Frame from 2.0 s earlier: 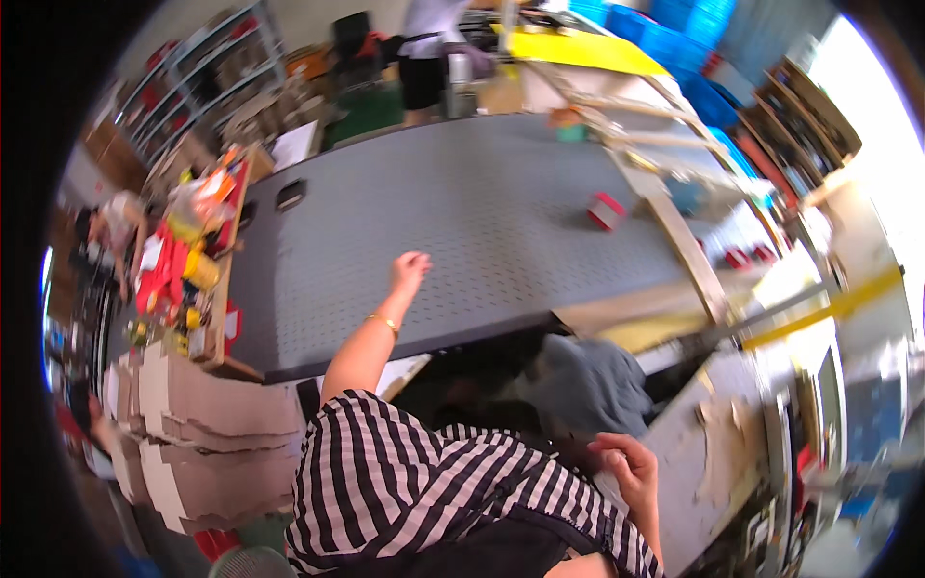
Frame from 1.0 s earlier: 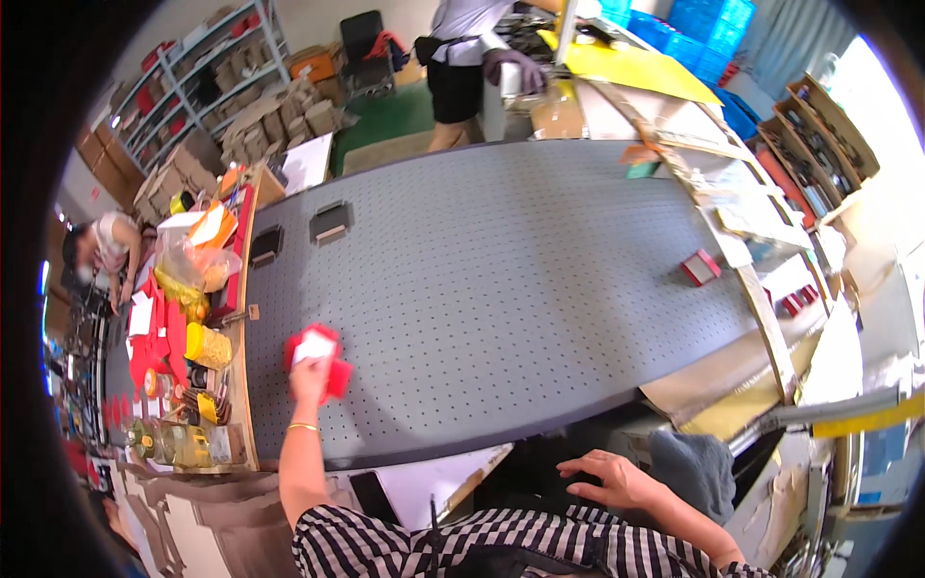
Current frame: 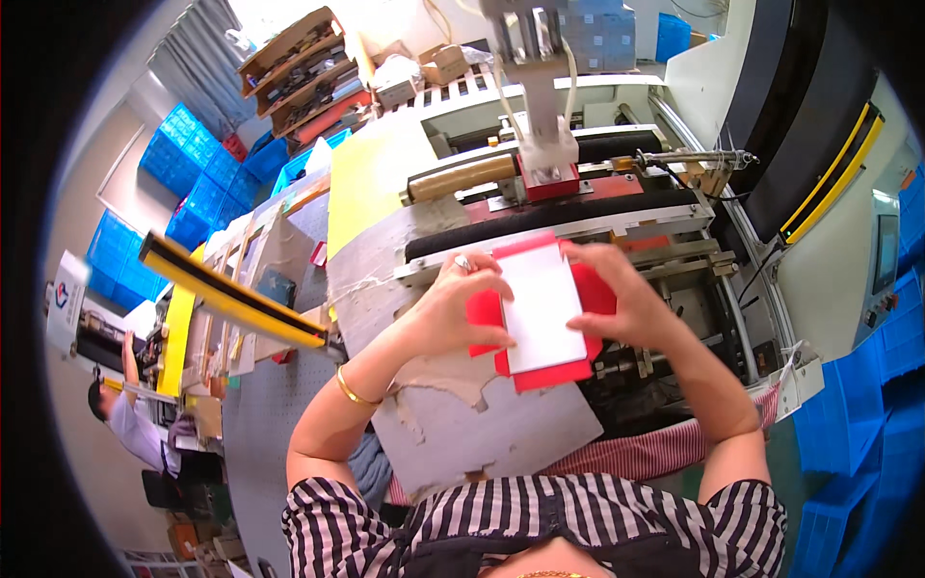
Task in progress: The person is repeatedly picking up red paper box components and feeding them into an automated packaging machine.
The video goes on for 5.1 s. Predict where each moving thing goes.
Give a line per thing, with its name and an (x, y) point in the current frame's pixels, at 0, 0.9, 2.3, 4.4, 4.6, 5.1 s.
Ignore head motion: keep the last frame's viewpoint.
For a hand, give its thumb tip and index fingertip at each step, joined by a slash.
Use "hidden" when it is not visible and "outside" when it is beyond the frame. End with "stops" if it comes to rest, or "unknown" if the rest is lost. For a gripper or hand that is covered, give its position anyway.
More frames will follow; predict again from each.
red paper box blank with white card: (541, 308) (507, 171) hidden hidden hidden hidden
left hand: (508, 348)/(506, 300) (398, 414)/(394, 399) (419, 572)/outside (408, 577)/outside outside outside
right hand: (572, 324)/(569, 250) (500, 448)/(488, 445) (346, 457)/(353, 440) (345, 454)/(347, 441) (348, 444)/(352, 431) (347, 452)/(351, 441)

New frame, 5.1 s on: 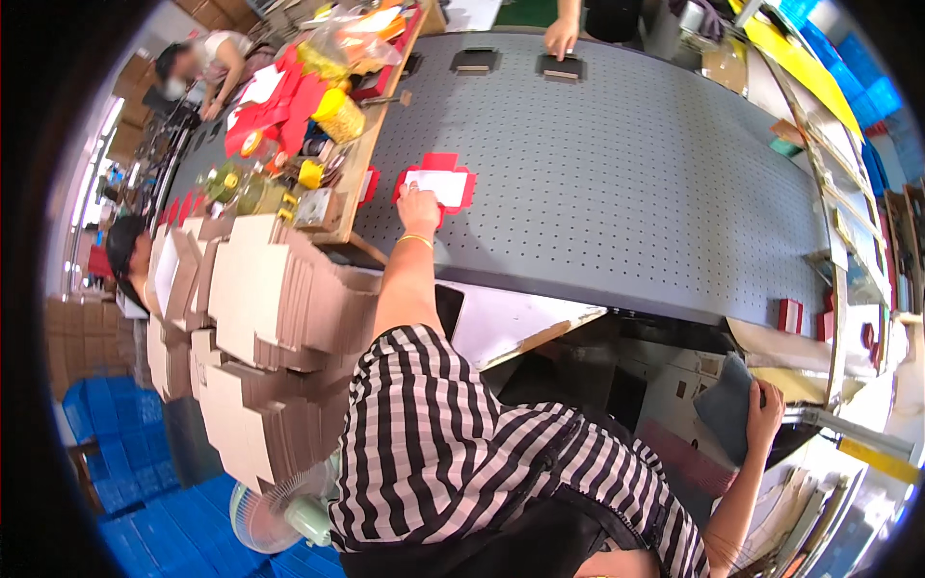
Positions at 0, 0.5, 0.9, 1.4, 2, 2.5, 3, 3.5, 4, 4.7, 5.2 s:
red paper box blank with white card: (435, 188) (751, 337) (775, 524) (760, 556) (798, 554) (798, 554) hidden hidden hidden hidden hidden
red paper box blank with white card: (369, 184) (369, 184) (369, 184) (369, 184) (369, 184) (369, 184) (431, 187) (511, 185) (807, 520) outside outside
left hand: (431, 202)/(432, 197) (710, 275)/(701, 273) (795, 512)/(801, 506) (770, 567)/(785, 568) unknown
right hand: (756, 384)/(758, 384) (772, 378)/(768, 368) (767, 524)/(791, 484) outside outside (734, 515)/(758, 497) (760, 406)/(761, 404) (772, 406)/(778, 399) (790, 506)/(811, 491) outside unknown

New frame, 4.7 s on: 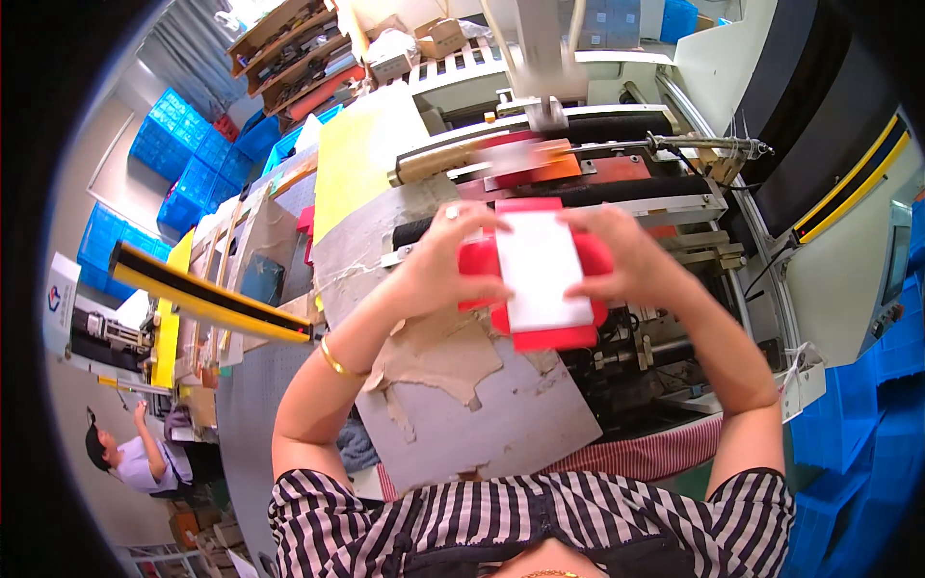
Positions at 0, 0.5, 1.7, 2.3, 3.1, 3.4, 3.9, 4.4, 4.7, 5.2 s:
red paper box blank with white card: (541, 272) (558, 110) (558, 110) (558, 110) (558, 110) hidden hidden hidden hidden hidden
red paper box blank with white card: hidden hidden outside (314, 479) (557, 292) (552, 118) (510, 114) hidden hidden hidden
red paper box blank with white card: hidden hidden outside outside outside outside outside outside outside (305, 559)
left hand: (505, 294)/(506, 234) (531, 108)/(495, 31) outside (332, 447)/(323, 439) (517, 323)/(521, 258) (520, 114)/(491, 50) (432, 308)/(425, 261) (333, 547)/(340, 550) outside (320, 548)/(322, 545)
right hand: (572, 293)/(565, 217) (609, 61)/(611, 28) (337, 498)/(330, 491) (399, 407)/(379, 387) (587, 302)/(583, 218) (585, 98)/(581, 63) (516, 362)/(505, 355) (354, 496)/(355, 484) (322, 521)/(318, 512) (349, 528)/(337, 519)

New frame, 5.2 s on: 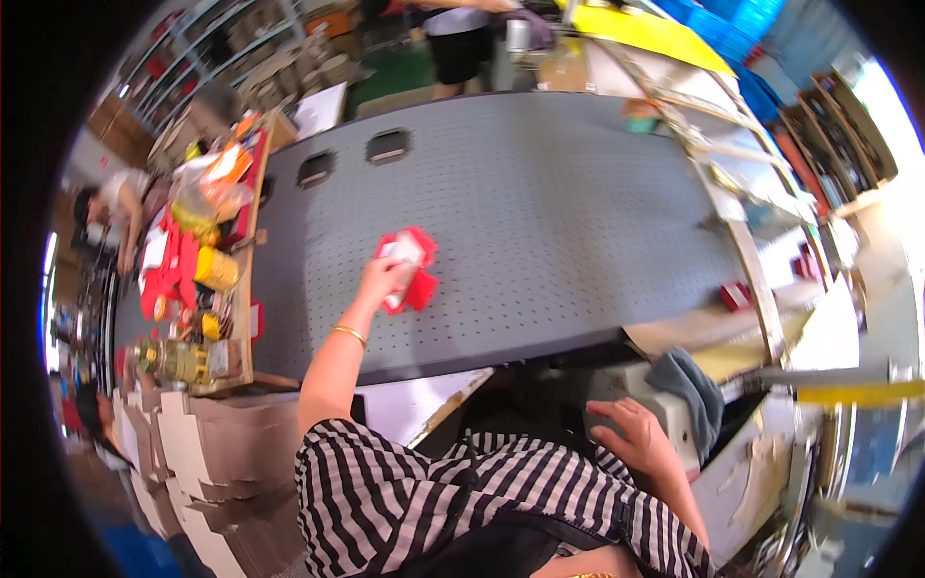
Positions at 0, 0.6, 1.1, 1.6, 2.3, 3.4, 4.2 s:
red paper box blank with white card: (406, 269) (754, 570) (793, 549) (838, 511) stops
red paper box blank with white card: (256, 319) (256, 319) (256, 319) (256, 319) (256, 319) (726, 451) (801, 577)
left hand: (405, 265)/(408, 267) (756, 553)/(763, 549) (777, 530)/(804, 523) (845, 501)/(875, 483) (456, 263)/(459, 259) (685, 405)/(685, 391) (764, 532)/(785, 528)
right hand: (596, 433)/(594, 406) (722, 559)/(747, 536) (776, 557)/(806, 544) (840, 525)/(858, 515) (682, 466)/(674, 455) (718, 445)/(734, 422) (756, 558)/(785, 546)

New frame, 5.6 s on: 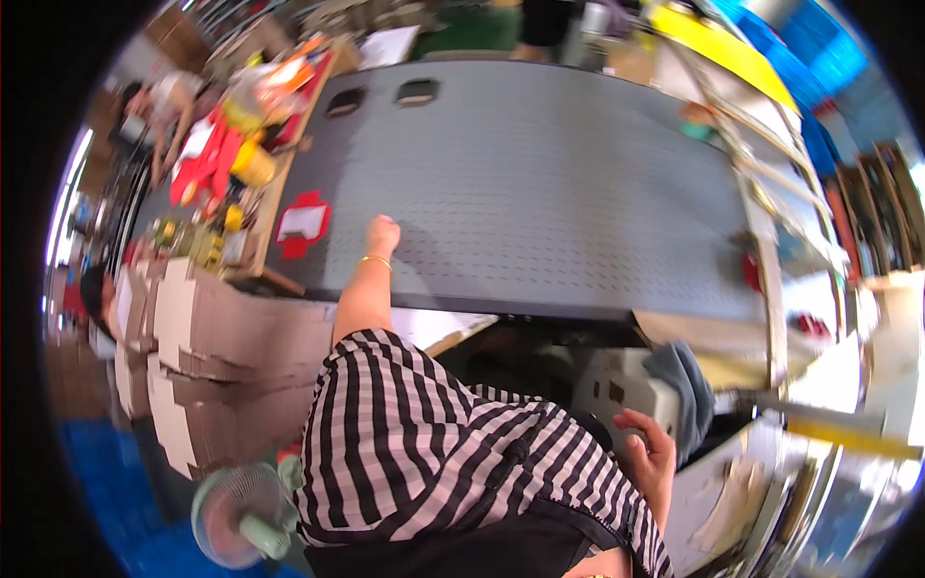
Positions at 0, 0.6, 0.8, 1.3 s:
red paper box blank with white card: (302, 224) (315, 196) (446, 198) (678, 533)
left hand: (390, 224)/(390, 219) (333, 229)/(332, 236) (479, 203)/(478, 211) (695, 559)/(705, 544)
right hand: (628, 435)/(628, 412) (581, 377)/(579, 349) (604, 402)/(605, 375) (673, 543)/(699, 525)

